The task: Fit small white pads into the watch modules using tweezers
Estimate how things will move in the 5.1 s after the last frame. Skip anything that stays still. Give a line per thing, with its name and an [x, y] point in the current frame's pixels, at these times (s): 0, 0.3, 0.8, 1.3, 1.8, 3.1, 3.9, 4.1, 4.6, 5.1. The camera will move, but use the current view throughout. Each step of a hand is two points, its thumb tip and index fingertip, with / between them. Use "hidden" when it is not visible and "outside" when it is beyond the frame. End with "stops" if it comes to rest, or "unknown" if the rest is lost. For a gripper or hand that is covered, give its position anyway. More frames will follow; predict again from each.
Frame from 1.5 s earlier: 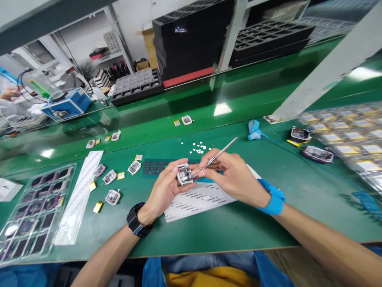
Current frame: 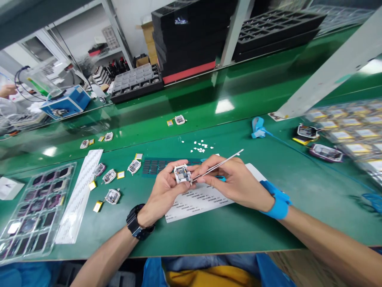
metal tweezers: [217, 165] [225, 145] [221, 146] [220, 144] [226, 141] [203, 173] [199, 163] [197, 165] [191, 176] [189, 178]
white watch module: [182, 174] [157, 145] [60, 147] stops
white watch module: [85, 144] [85, 144] [85, 144] [119, 134] [201, 174] [192, 188] [185, 181] [181, 179] [181, 183] [181, 182]
left hand: [195, 182]/[189, 162] [165, 146]/[159, 132] [111, 125]/[108, 123] [119, 129]/[114, 125] [182, 162]/[170, 148] [196, 187]/[188, 171] [191, 182]/[184, 174] [187, 179]/[182, 173] stops
right hand: [196, 177]/[199, 176] [202, 158]/[209, 154] [201, 156]/[206, 154] [204, 154]/[208, 153] [215, 150]/[211, 153] [193, 176]/[190, 178] [191, 164]/[192, 171] [191, 167]/[190, 171] [193, 174]/[192, 179] [193, 176]/[194, 181]

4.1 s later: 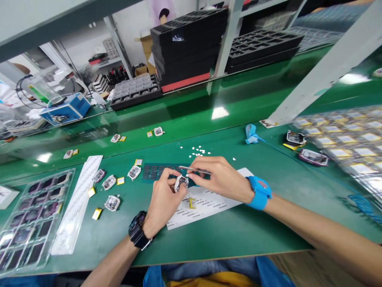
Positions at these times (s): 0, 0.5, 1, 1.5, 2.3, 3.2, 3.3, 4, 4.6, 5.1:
metal tweezers: [195, 171] [190, 181] [188, 183] [205, 148] [196, 181] [209, 146] [205, 152] [195, 179] [197, 176] [200, 170]
left hand: [185, 184]/[181, 178] [183, 187]/[182, 179] [184, 186]/[182, 179] [183, 174]/[180, 173] [188, 178]/[187, 175] [188, 175]/[181, 172] [188, 176]/[180, 172] [193, 183]/[184, 177] [188, 179]/[186, 179] [188, 186]/[185, 186]
right hand: [189, 172]/[189, 176] [191, 179]/[191, 184] [192, 181]/[193, 186] [204, 150]/[206, 158] [192, 179]/[181, 178] [205, 150]/[202, 156] [201, 156]/[198, 160] [190, 177]/[183, 181] [188, 176]/[185, 178] [187, 183]/[188, 187]

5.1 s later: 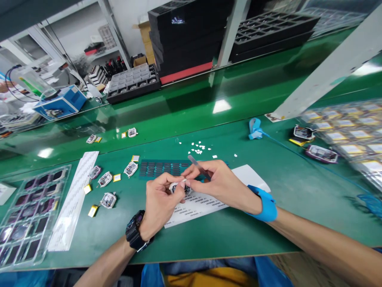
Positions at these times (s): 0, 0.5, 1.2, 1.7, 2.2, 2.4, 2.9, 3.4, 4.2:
metal tweezers: [199, 167] [193, 180] [224, 157] [228, 160] [224, 157] [225, 156] [205, 158] [204, 167] [209, 163]
white watch module: [181, 188] [182, 188] [154, 160] [168, 166] [170, 166] [170, 166] [172, 178] [178, 182] [177, 180]
left hand: [186, 184]/[183, 185] [183, 179]/[186, 179] [158, 157]/[155, 158] [171, 161]/[172, 161] [171, 162]/[171, 163] [172, 162]/[171, 162] [178, 170]/[179, 165] [182, 172]/[188, 167] [186, 189]/[187, 167]
right hand: [185, 182]/[186, 186] [190, 177]/[185, 183] [206, 164]/[210, 169] [210, 168]/[210, 168] [209, 168]/[212, 170] [213, 167]/[216, 168] [183, 173]/[188, 173] [186, 177]/[187, 182] [188, 180]/[190, 179]

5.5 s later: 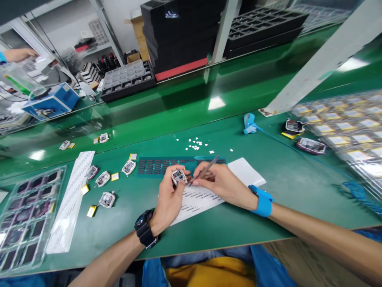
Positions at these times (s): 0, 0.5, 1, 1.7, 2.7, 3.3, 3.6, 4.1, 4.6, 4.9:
metal tweezers: [204, 170] [230, 167] [227, 176] [227, 130] [213, 143] [199, 169] [195, 184] [198, 173] [209, 145] [206, 147]
white watch module: [178, 178] [177, 177] [168, 186] [147, 139] [119, 135] stops
white watch module: [104, 138] [104, 138] [104, 138] [104, 138] hidden [177, 186] [177, 188] [178, 186] [176, 181] [176, 181]
left hand: [184, 178]/[183, 169] [186, 181]/[174, 160] [188, 185]/[174, 167] [159, 141]/[153, 129] unknown
right hand: [189, 181]/[195, 180] [202, 171]/[211, 171] [195, 178]/[207, 179] [195, 140]/[204, 140] [194, 148]/[198, 154] [188, 166]/[181, 166] [186, 178]/[180, 183] [184, 175]/[187, 180] [200, 146]/[196, 151] [203, 146]/[195, 151]

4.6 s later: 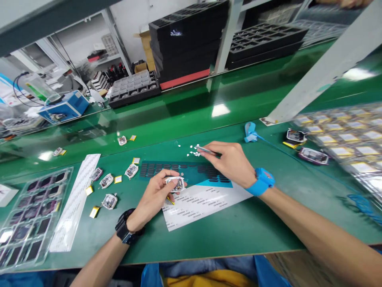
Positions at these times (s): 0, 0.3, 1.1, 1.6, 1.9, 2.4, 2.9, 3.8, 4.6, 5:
metal tweezers: [209, 151] [207, 153] [209, 151] [197, 191] [194, 191] [192, 200] [194, 205] [193, 202] [198, 194] [197, 194]
right hand: [201, 153]/[197, 157] [203, 153]/[196, 157] [201, 153]/[197, 158] [195, 175]/[184, 181] [188, 179]/[182, 182] [190, 180]/[183, 182] [189, 181]/[183, 186] [189, 181]/[184, 188] [186, 180]/[182, 182] [185, 181]/[183, 185]

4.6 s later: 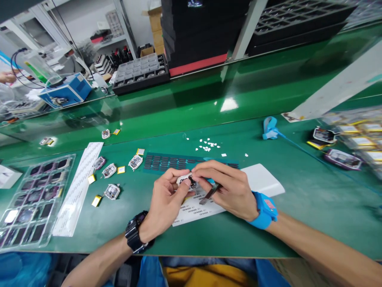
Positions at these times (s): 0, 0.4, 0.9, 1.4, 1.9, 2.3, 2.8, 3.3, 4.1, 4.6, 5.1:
metal tweezers: [211, 193] [209, 192] [213, 171] [206, 184] [226, 163] [216, 170] [210, 170] [242, 169] [244, 205] [245, 206] [225, 148]
white watch module: [186, 181] [185, 184] [187, 187] [188, 187] [183, 174] [171, 166] [180, 175] [183, 174] [188, 187] [187, 185] [176, 164]
left hand: [195, 179]/[191, 175] [194, 178]/[191, 177] [196, 185]/[191, 185] [188, 176]/[192, 176] [188, 176]/[188, 162] [173, 159]/[170, 162] [182, 168]/[178, 172] [188, 175]/[182, 163] [186, 180]/[182, 176] [194, 185]/[182, 174] [185, 163]/[173, 158]
right hand: [197, 176]/[192, 179] [195, 177]/[193, 181] [195, 181]/[197, 186] [196, 179]/[193, 182] [213, 158]/[201, 176] [198, 186]/[201, 181] [195, 185]/[199, 183] [214, 177]/[219, 175] [208, 193]/[215, 197] [209, 194]/[217, 198] [205, 155]/[211, 154]

